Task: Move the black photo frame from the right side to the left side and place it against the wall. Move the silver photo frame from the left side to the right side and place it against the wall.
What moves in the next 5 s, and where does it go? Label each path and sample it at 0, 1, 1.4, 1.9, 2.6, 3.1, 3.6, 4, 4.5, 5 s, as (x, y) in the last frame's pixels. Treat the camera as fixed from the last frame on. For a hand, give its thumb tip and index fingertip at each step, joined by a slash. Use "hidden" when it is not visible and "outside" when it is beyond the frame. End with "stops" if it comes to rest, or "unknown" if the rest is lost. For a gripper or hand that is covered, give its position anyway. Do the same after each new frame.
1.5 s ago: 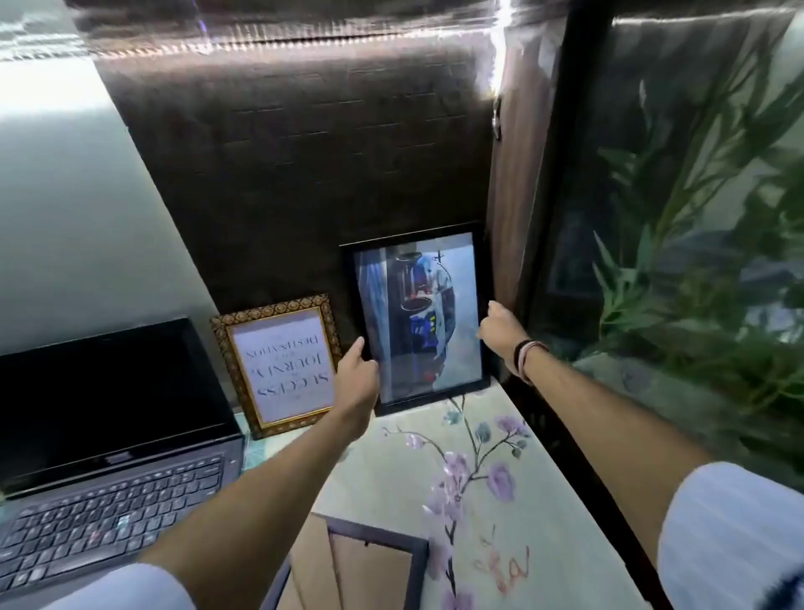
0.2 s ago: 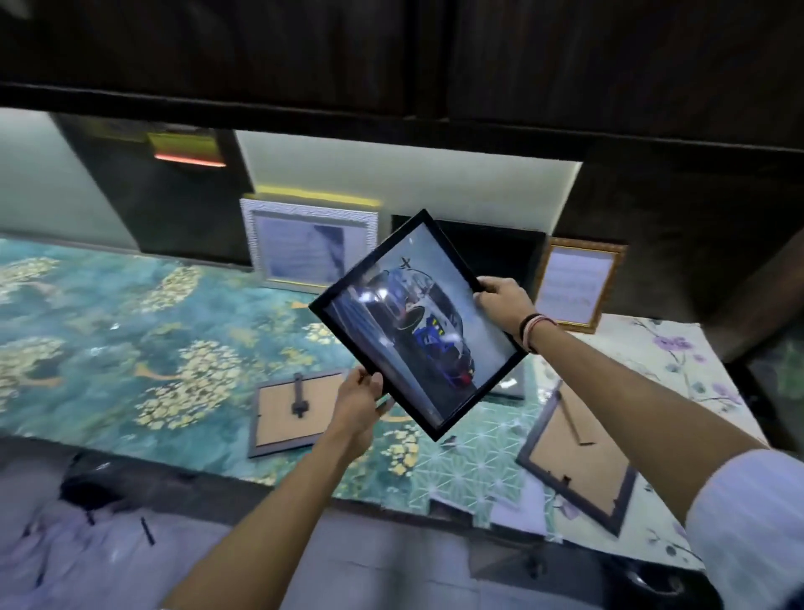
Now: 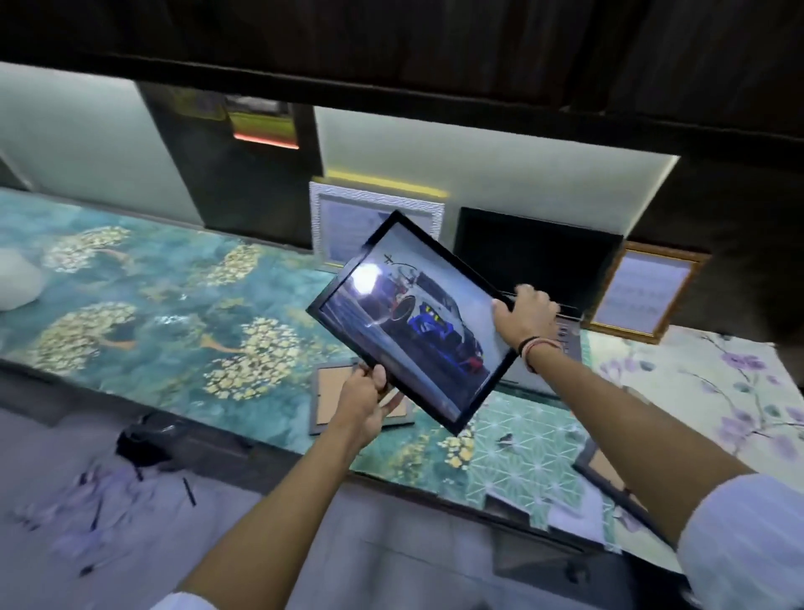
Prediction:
black frame with race car picture: (421, 321) (372, 333) (373, 338) (377, 322) stops
silver textured photo frame: (374, 231) (374, 231) (374, 231) (373, 236) (364, 241) (468, 288) (625, 338) (696, 316) (751, 318) (740, 290)
left hand: (383, 374)/(385, 370) (288, 355)/(300, 343) (293, 340)/(295, 340) (312, 230)/(300, 220) (287, 236)/(293, 220) (399, 233)/(403, 224) (581, 333)/(564, 311) (663, 320)/(673, 308) (720, 311)/(738, 300) (702, 279)/(705, 276)
right hand: (493, 304)/(516, 301) (425, 328)/(431, 337) (428, 321)/(434, 329) (421, 248)/(432, 241) (416, 250)/(426, 238) (546, 326)/(538, 318) (668, 419)/(668, 424) (775, 387)/outside outside outside

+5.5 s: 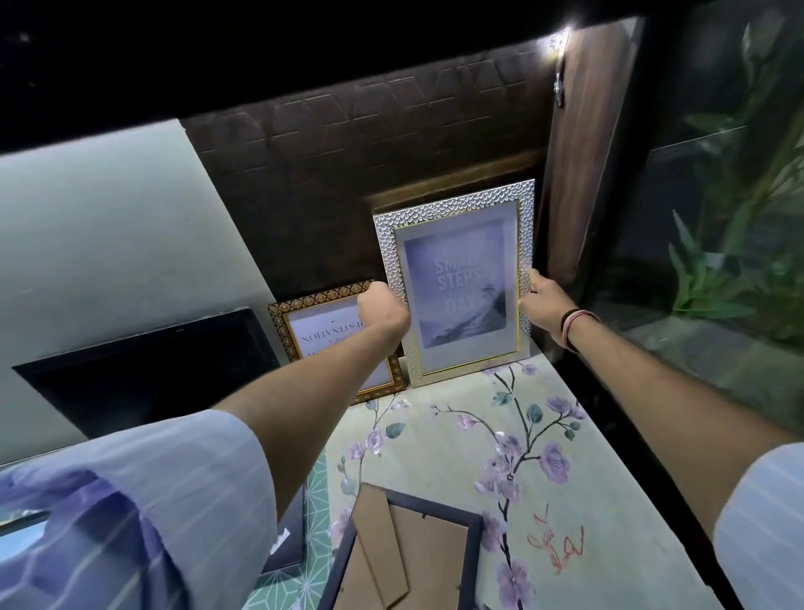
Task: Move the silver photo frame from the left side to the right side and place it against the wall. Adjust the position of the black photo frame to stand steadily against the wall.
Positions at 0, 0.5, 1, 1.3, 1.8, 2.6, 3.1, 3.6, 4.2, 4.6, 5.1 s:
black frame with race car picture: (18, 536) (18, 536) (18, 536) (18, 536) (18, 536) outside outside (20, 435) (13, 432) (1, 436) outside
silver textured photo frame: (460, 283) (452, 284) (456, 284) (465, 302) stops
left hand: (380, 307)/(387, 306) (381, 310)/(385, 310) (389, 322)/(395, 316) (331, 329)/(314, 296) (311, 380)/(315, 346) outside outside outside outside outside outside
right hand: (523, 302)/(531, 270) (517, 304)/(524, 270) (515, 307)/(524, 274) (443, 354)/(433, 353) (369, 410)/(372, 410) (59, 601)/outside (57, 511)/(46, 507) (54, 466)/(96, 423) (23, 482)/(90, 426) (32, 486)/(78, 431) (34, 502)/(74, 446)

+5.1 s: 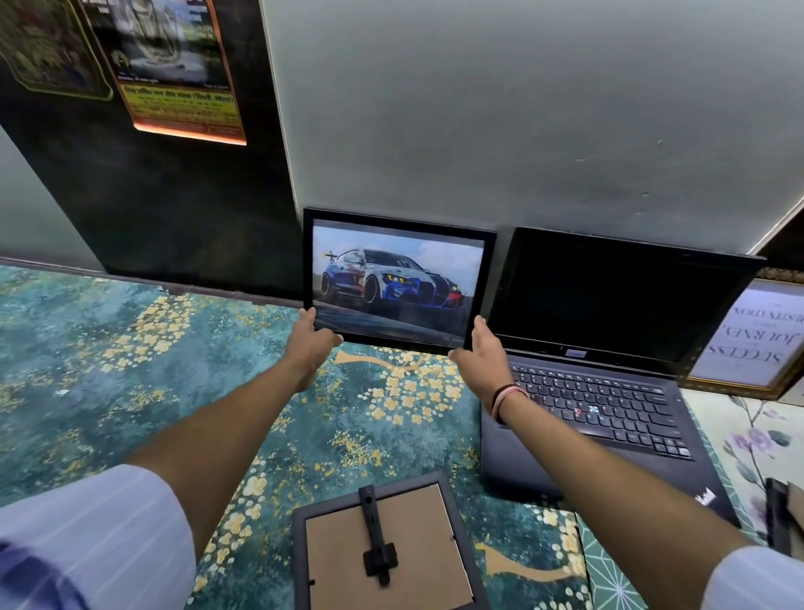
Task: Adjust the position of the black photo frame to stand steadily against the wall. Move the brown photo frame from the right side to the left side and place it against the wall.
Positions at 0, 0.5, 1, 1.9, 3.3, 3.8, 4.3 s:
ornate brown-gold "Success" frame: (754, 336) (754, 336) (754, 336) (770, 351) (294, 309) (260, 274) (262, 269)
left hand: (338, 343)/(313, 314) (491, 404)/(482, 373) (748, 417)/(754, 402) outside (267, 393)/(259, 384) (248, 346)/(230, 337) (259, 337)/(233, 327)
right hand: (456, 355)/(478, 319) (587, 406)/(590, 380) outside (792, 424)/(778, 423) (294, 245)/(266, 237) (252, 222)/(228, 217) (271, 236)/(236, 200)

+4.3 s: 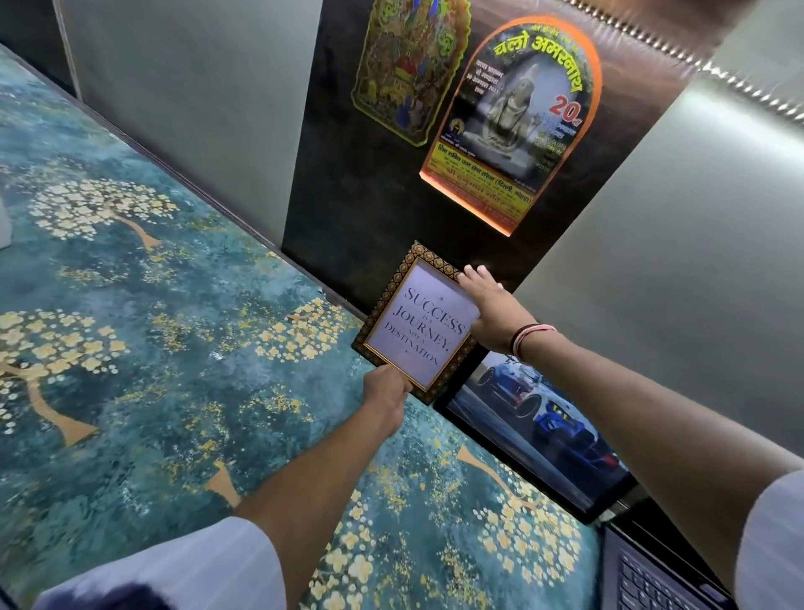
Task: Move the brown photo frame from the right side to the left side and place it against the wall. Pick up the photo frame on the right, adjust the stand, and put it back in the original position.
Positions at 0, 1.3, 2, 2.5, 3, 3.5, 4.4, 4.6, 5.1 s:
ornate brown-gold "Success" frame: (422, 323) (403, 338) stops
left hand: (408, 399)/(396, 382) outside/(534, 589) outside outside outside outside outside outside outside
right hand: (480, 321)/(462, 271) outside/(569, 555) outside outside outside outside outside outside outside

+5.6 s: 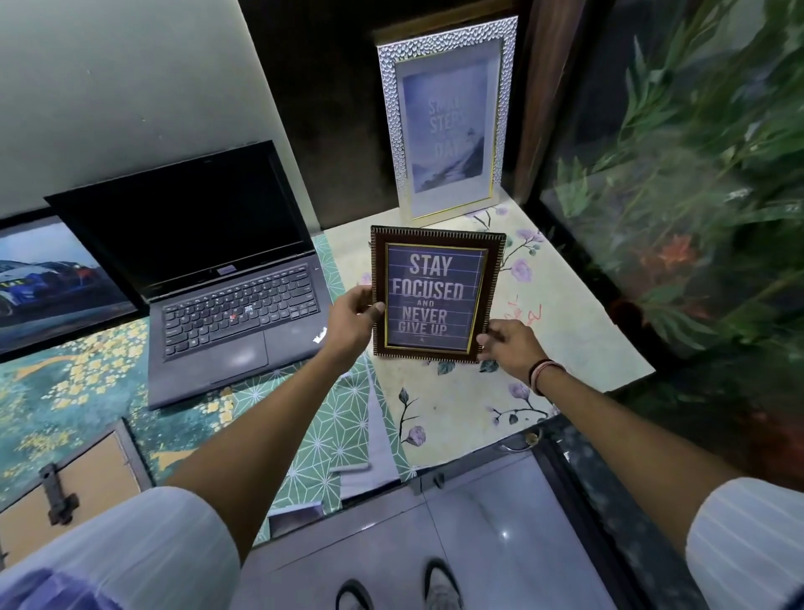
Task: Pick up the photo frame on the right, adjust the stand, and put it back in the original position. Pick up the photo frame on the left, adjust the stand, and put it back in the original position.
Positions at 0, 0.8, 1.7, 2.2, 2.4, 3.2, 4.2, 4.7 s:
dark "Stay Focused" frame: (433, 296) (432, 281) (419, 306) (430, 312) stops
small dark "Great Things" frame: (65, 503) (65, 503) (65, 503) (65, 503) (65, 503) (50, 517) (7, 470) outside
left hand: (378, 306)/(384, 300) (373, 309)/(385, 300) (363, 353)/(372, 341) (347, 379)/(341, 356) (297, 395)/(295, 378) outside outside outside
right hand: (481, 340)/(483, 348) (480, 323)/(481, 329) (465, 340)/(463, 346) (446, 397)/(454, 404) (382, 421)/(386, 428) (120, 486)/(121, 486) (32, 390)/(57, 412) (28, 396)/(24, 423)

